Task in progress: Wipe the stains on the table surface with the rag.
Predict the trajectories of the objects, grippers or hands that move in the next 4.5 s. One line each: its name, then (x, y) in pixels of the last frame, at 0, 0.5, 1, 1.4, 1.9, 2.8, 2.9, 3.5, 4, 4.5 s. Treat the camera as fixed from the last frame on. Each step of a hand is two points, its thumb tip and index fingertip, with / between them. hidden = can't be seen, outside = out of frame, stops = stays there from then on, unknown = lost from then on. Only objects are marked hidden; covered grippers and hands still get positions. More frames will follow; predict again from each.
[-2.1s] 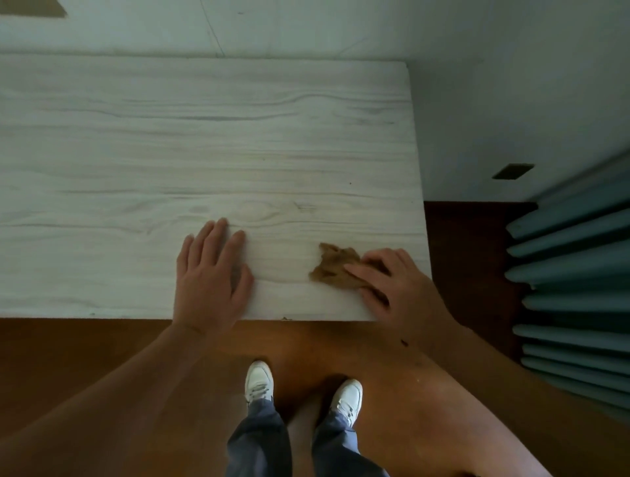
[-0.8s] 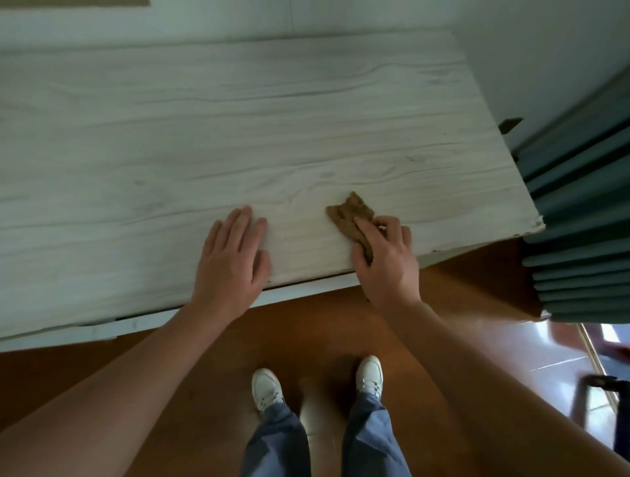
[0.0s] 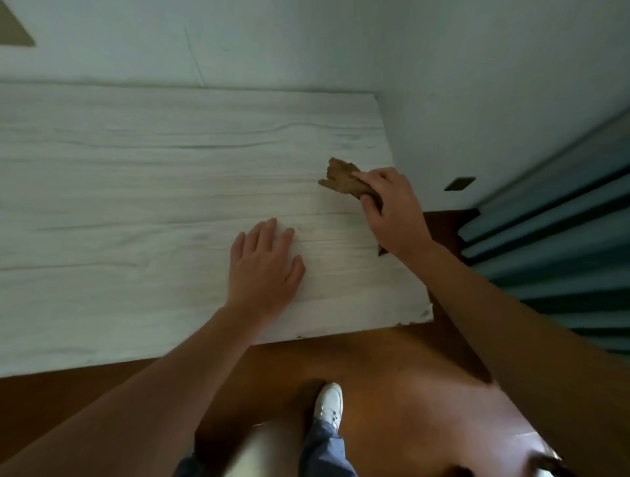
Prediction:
brown rag: (346, 179) (360, 112) (362, 99) (370, 140) (386, 219) (390, 258) (384, 263) (330, 274) (198, 285) (59, 291)
left hand: (297, 257)/(286, 232) (296, 256)/(285, 230) (297, 258)/(286, 230) (298, 257)/(285, 230) (297, 259)/(287, 231) (225, 292)/(220, 261) (211, 296)/(209, 263) (202, 293)/(203, 265) outside/(4, 286) outside
right hand: (366, 196)/(359, 177) (379, 123)/(369, 107) (377, 110)/(366, 97) (385, 151)/(376, 136) (404, 233)/(394, 215) (392, 275)/(399, 252) (383, 284)/(392, 260) (321, 298)/(335, 274) (185, 312)/(206, 284) (47, 323)/(68, 292)

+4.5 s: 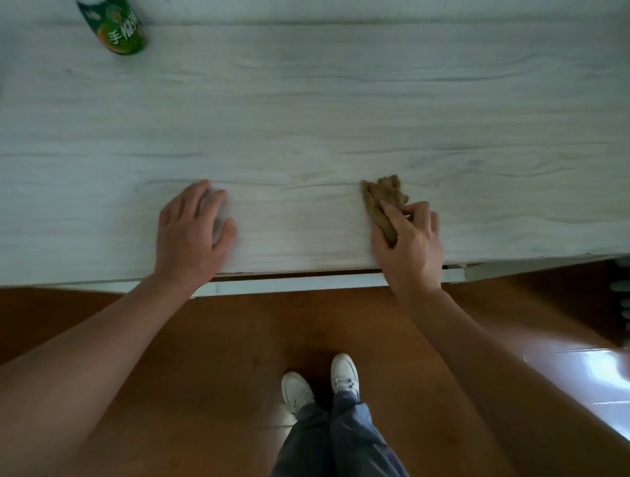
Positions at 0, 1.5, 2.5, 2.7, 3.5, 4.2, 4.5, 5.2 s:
brown rag: (384, 203) (117, 219) (57, 111) (62, 113) (113, 103) (43, 208) (35, 203) (92, 172)
left hand: (228, 219)/(219, 195) (41, 209)/(48, 185) (21, 215)/(24, 190) (20, 215)/(25, 191) (19, 220)/(26, 193) (14, 215)/(23, 191) outside/(9, 175) (70, 170)/(72, 142)
right hand: (377, 229)/(387, 205) (114, 250)/(126, 222) (76, 119)/(66, 90) (81, 119)/(78, 98) (144, 110)/(132, 93) (59, 230)/(62, 198) (53, 218)/(52, 193) (108, 184)/(127, 160)

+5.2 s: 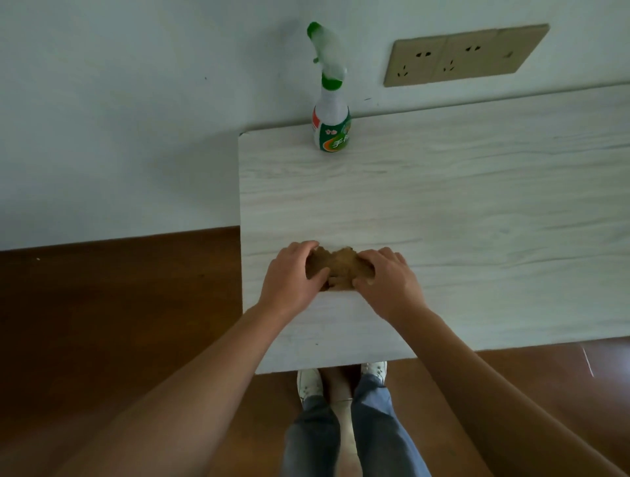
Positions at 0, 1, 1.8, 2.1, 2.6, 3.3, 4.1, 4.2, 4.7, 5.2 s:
brown rag: (340, 269) (335, 279) (328, 291) (340, 283) (342, 287) (341, 220) (308, 230) (311, 230) (340, 202) (403, 126)
left hand: (327, 270)/(317, 243) (308, 293)/(316, 299) (324, 272)/(325, 266) (317, 249)/(318, 250) (319, 269)/(317, 265) (308, 210)/(304, 202) (307, 208)/(295, 197) (312, 212)/(302, 192) (324, 199)/(311, 197) (379, 141)/(370, 136)
right hand: (357, 279)/(360, 253) (350, 273)/(346, 260) (345, 263)/(342, 258) (365, 306)/(369, 305) (367, 264)/(369, 261) (376, 210)/(374, 205) (316, 228)/(318, 206) (323, 226)/(331, 207) (360, 201)/(363, 197) (414, 121)/(417, 112)

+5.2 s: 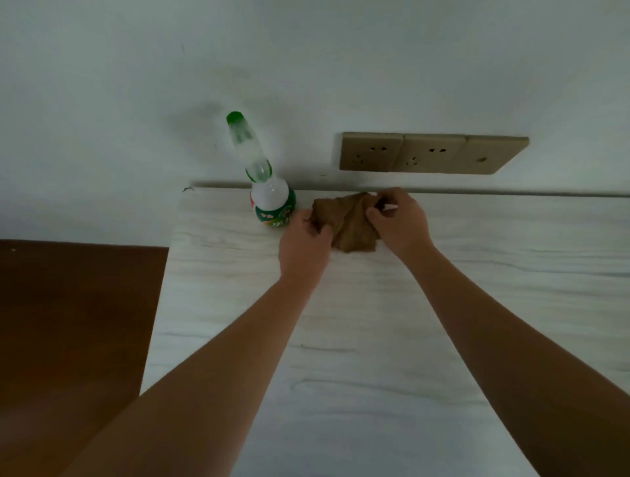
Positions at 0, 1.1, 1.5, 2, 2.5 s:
brown rag: (348, 222) (336, 207) (340, 212) (340, 212) (324, 214)
left hand: (326, 228)/(318, 219) (241, 304)/(231, 286) (213, 314)/(206, 294) (216, 317)/(208, 293) (212, 333)/(204, 305)
right hand: (371, 209)/(378, 197) (324, 231)/(329, 218) (256, 217)/(289, 186) (293, 222)/(312, 199) (328, 229)/(332, 201)

